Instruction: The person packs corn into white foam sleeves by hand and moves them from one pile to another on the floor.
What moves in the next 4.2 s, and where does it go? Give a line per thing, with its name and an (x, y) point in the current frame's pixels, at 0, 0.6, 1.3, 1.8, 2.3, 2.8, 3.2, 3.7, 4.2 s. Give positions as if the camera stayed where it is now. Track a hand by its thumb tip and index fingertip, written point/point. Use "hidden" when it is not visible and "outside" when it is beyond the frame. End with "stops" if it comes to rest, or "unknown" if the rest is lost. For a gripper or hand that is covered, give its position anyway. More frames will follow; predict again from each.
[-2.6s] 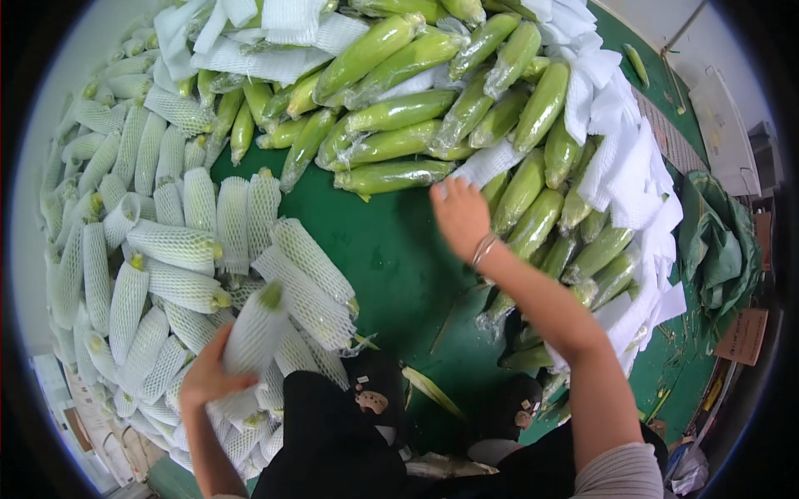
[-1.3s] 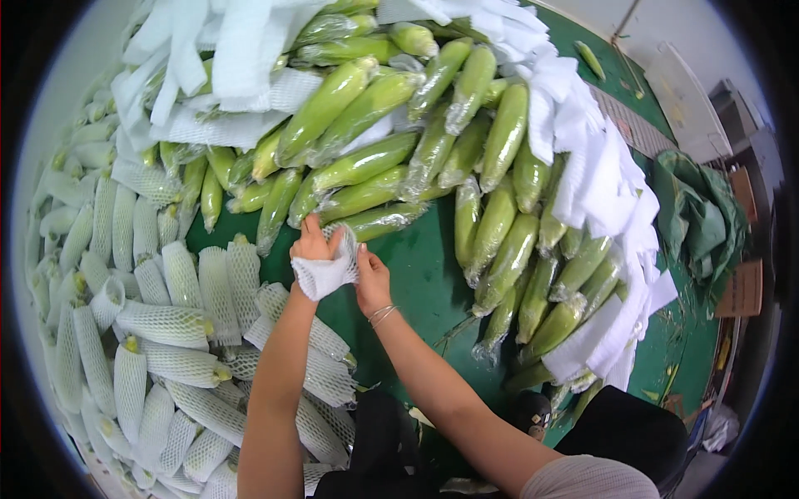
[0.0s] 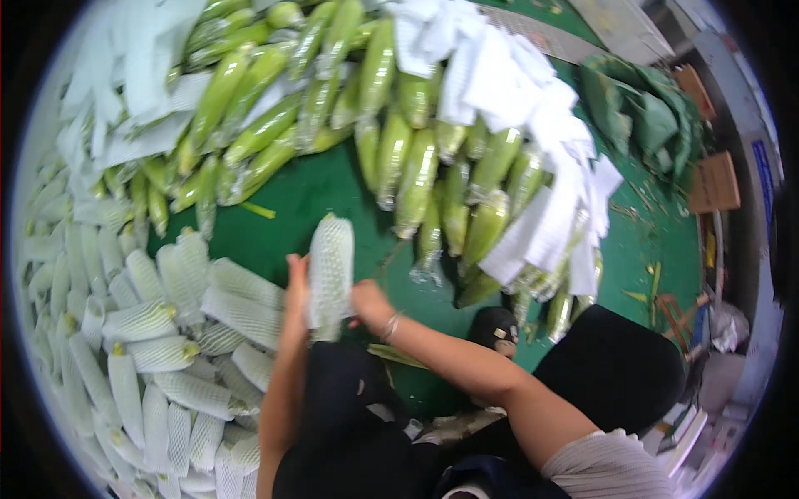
white foam net sleeve: (552, 231) (555, 236) (395, 218) (362, 357) (399, 259) (283, 299) hidden hidden hidden
plastic-wrapped corn cob: (416, 181) (416, 181) (416, 181) (406, 278) (401, 261) (284, 299) hidden hidden hidden
white foam net sleeve: (516, 246) (516, 246) (516, 246) (516, 246) (516, 246) (516, 246) (384, 280) (401, 258) (418, 176)
left hand: (303, 261)/(326, 255) (206, 362)/(187, 339) (411, 180)/(392, 177) (394, 303)/(410, 304) (369, 249)/(377, 264) (256, 315)/(263, 306) (206, 302)/(199, 277) (423, 200)/(428, 202) (426, 185)/(424, 173)
right hand: (339, 293)/(341, 305) (535, 258)/(508, 251) (440, 194)/(433, 195) (420, 294)/(423, 305) (409, 249)/(404, 257) (458, 289)/(449, 270) (403, 255)/(387, 223) (436, 207)/(434, 209) (450, 195)/(432, 192)

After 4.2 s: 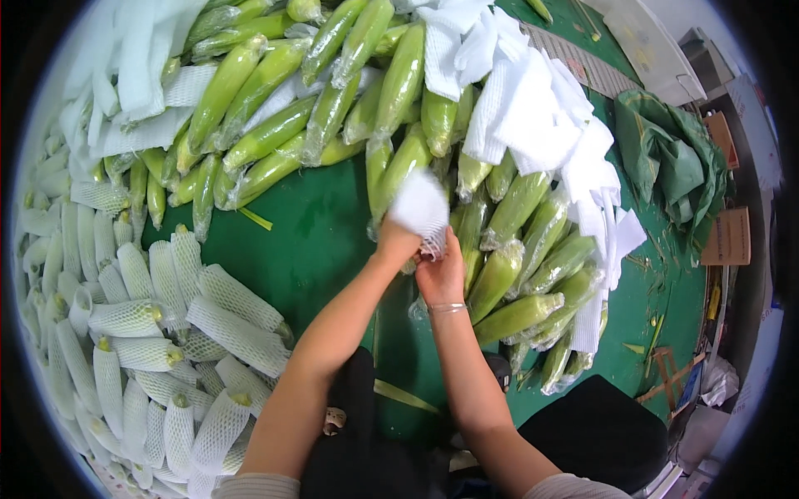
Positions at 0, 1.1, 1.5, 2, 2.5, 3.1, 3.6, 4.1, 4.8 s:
white foam net sleeve: (421, 210) (376, 360) (407, 321) (383, 301) (167, 426) hidden hidden hidden hidden
plastic-wrapped corn cob: hidden (388, 329) (411, 322) (381, 299) (172, 422) hidden hidden hidden hidden
white foam net sleeve: hidden (494, 119) (494, 119) (494, 119) (503, 93) (327, 292) (391, 232) (360, 330) (334, 304)
plastic-wrapped corn cob: (378, 175) (378, 175) (378, 175) (378, 175) (378, 175) (378, 175) (378, 175) (369, 308) (337, 301)
left hand: (428, 217)/(428, 203) (379, 325)/(390, 318) (378, 295)/(375, 307) (373, 287)/(367, 287) (173, 461)/(164, 401) (349, 215)/(356, 206) (380, 190)/(373, 204) (371, 310)/(375, 301) (309, 268)/(333, 275)
right hand: (453, 232)/(434, 226) (406, 303)/(409, 316) (423, 292)/(417, 298) (407, 282)/(402, 290) (478, 155)/(462, 137) (356, 225)/(357, 223) (390, 221)/(407, 205) (382, 276)/(384, 289) (341, 323)/(341, 328)

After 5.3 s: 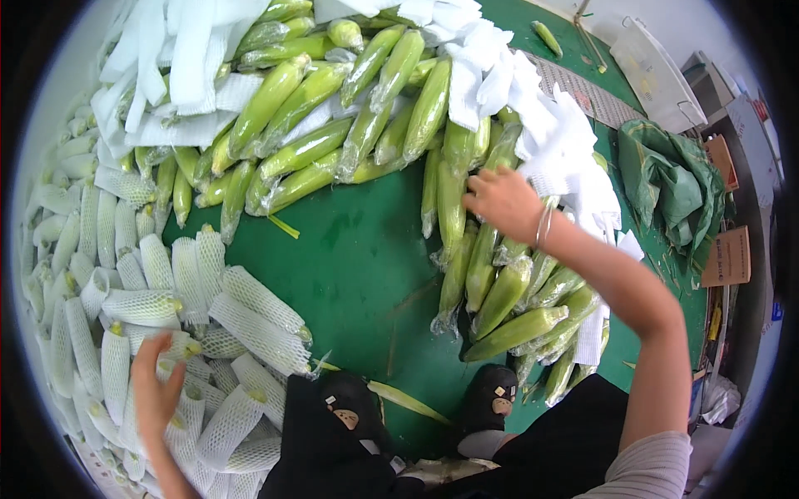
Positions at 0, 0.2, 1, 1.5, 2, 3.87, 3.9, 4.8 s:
white foam net sleeve: (543, 172) (417, 312) (488, 303) (496, 382) (515, 341) hidden hidden hidden
plastic-wrapped corn cob: (481, 266) (481, 266) (495, 319) (501, 340) hidden hidden hidden hidden
bunch of wrapped corn cobs: hidden hidden (545, 294) (545, 294) (545, 294) (545, 294) (545, 294) (440, 258)
white foam net sleeve: hidden hidden (599, 334) (599, 334) (599, 334) (599, 334) (599, 334) (461, 266)
left hand: (179, 371)/(167, 341) (383, 268)/(388, 244) (500, 252)/(489, 254) (481, 311)/(482, 315) (491, 308)/(482, 324) (144, 380)/(110, 372) (170, 349)/(132, 335) (392, 265)/(382, 235)
right hand: (489, 211)/(472, 202) (419, 267)/(418, 245) (525, 270)/(526, 286) (515, 335)/(504, 336) (498, 324)/(494, 321) (609, 320)/(618, 327) (611, 320)/(622, 327) (481, 239)/(500, 244)

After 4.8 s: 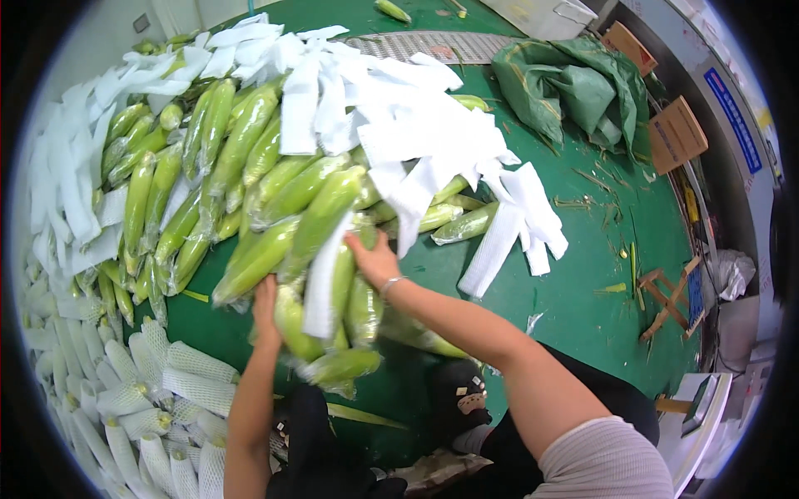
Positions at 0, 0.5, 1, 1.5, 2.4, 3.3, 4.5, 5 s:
bunch of wrapped corn cobs: (318, 274) (315, 291) (315, 291) (315, 291) (315, 291) (315, 291) hidden hidden
plastic-wrapped corn cob: hidden (387, 413) (382, 357) (292, 248) (222, 296) (222, 296) (222, 296) (234, 304)
white foam net sleeve: hidden (509, 187) (471, 268) (371, 393) (307, 407) (302, 347) hidden hidden
plastic-wrapped corn cob: hidden (319, 344) (319, 344) (319, 344) (305, 384) (298, 347) hidden hidden
white foam net sleeve: (325, 277) (291, 259) (291, 259) (291, 259) (291, 259) (291, 259) (238, 299) (242, 340)
left hand: (288, 296)/(267, 274) (317, 392)/(299, 377) (382, 383)/(361, 356) (323, 375)/(324, 360) (332, 395)/(331, 377) (264, 376)/(270, 365) (197, 308)/(198, 304) (233, 317)/(245, 325)
right hand: (347, 241)/(383, 235) (517, 213)/(525, 184) (462, 224)/(445, 181) (329, 370)/(330, 363) (307, 366)/(312, 374) (313, 374)/(323, 376) (212, 280)/(212, 288) (239, 333)/(247, 334)

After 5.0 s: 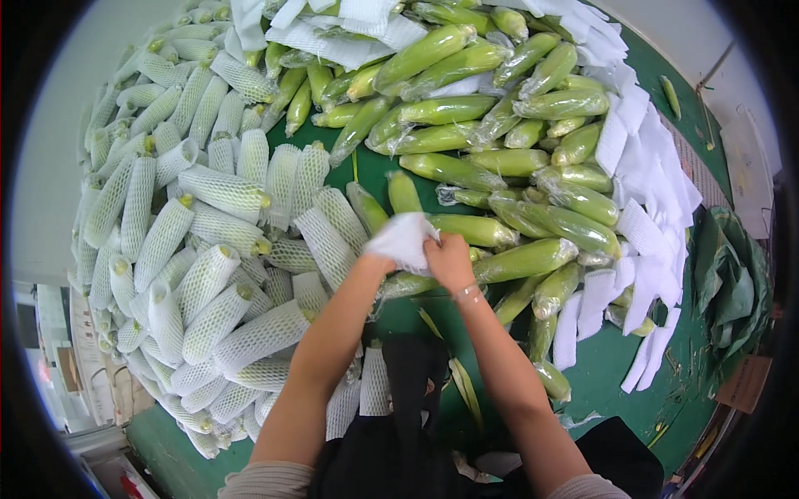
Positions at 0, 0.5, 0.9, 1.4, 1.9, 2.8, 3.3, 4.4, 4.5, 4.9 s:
plastic-wrapped corn cob: (404, 200) (395, 176) (383, 194) (403, 173) (265, 365) hidden hidden hidden hidden hidden
white foam net sleeve: (402, 241) (368, 162) (373, 177) (411, 172) (296, 377) hidden hidden hidden hidden hidden
white foam net sleeve: (594, 302) (594, 302) (594, 302) (594, 302) (597, 291) (383, 245) (346, 322) (381, 235) (418, 226) (369, 207)
plastic-wrapped corn cob: (367, 208) (367, 208) (367, 208) (367, 208) (367, 208) (367, 208) (408, 250) (384, 235) (422, 224) (371, 208)
left hand: (418, 217)/(416, 231) (377, 167)/(387, 168) (365, 164)/(372, 168) (369, 162)/(370, 161) (248, 396)/(254, 345) (397, 237)/(383, 221) (396, 258)/(412, 263) (364, 213)/(357, 218) (390, 210)/(381, 212) (364, 201)/(363, 204)
right hand: (426, 241)/(427, 247) (410, 155)/(409, 165) (414, 164)/(406, 170) (407, 181)/(401, 192) (601, 296)/(621, 270) (407, 237)/(411, 242) (395, 270)/(409, 276) (396, 233)/(396, 239) (413, 238)/(411, 245) (535, 291)/(542, 276)

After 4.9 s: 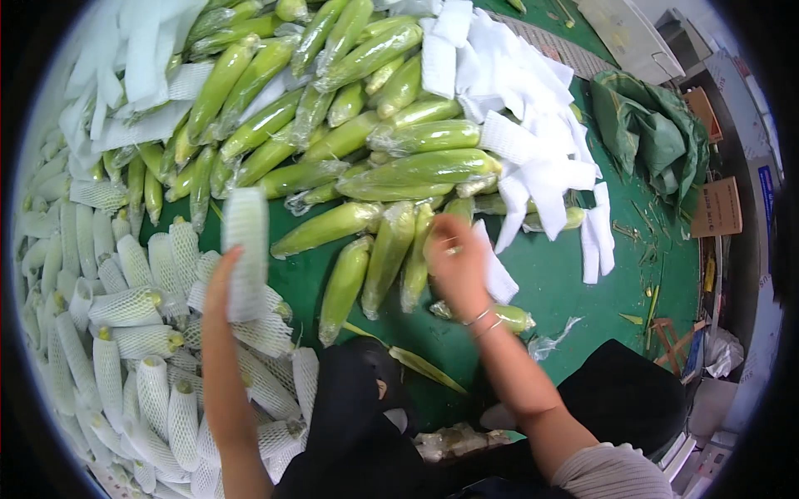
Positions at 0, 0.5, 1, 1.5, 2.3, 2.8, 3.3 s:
white foam net sleeve: (246, 253) (242, 229) stops
plastic-wrapped corn cob: (246, 253) (243, 229) stops
white foam net sleeve: (496, 266) (421, 360) (319, 328) (288, 309) (313, 258) (346, 275) (167, 341)
plastic-wrapped corn cob: (345, 287) (345, 287) (345, 287) (332, 288) (311, 256) (347, 275) (167, 340)
left hand: (234, 252)/(240, 254) (351, 289)/(360, 274) (330, 294)/(323, 300) (311, 308)/(325, 305) (306, 257)/(300, 253) (299, 279)/(306, 289) (165, 338)/(143, 320)
right hand: (421, 252)/(421, 233) (419, 289)/(423, 272) (350, 310)/(356, 312) (328, 286)/(328, 302) (347, 245)/(349, 251) (340, 278)/(323, 285) (370, 199)/(363, 173)

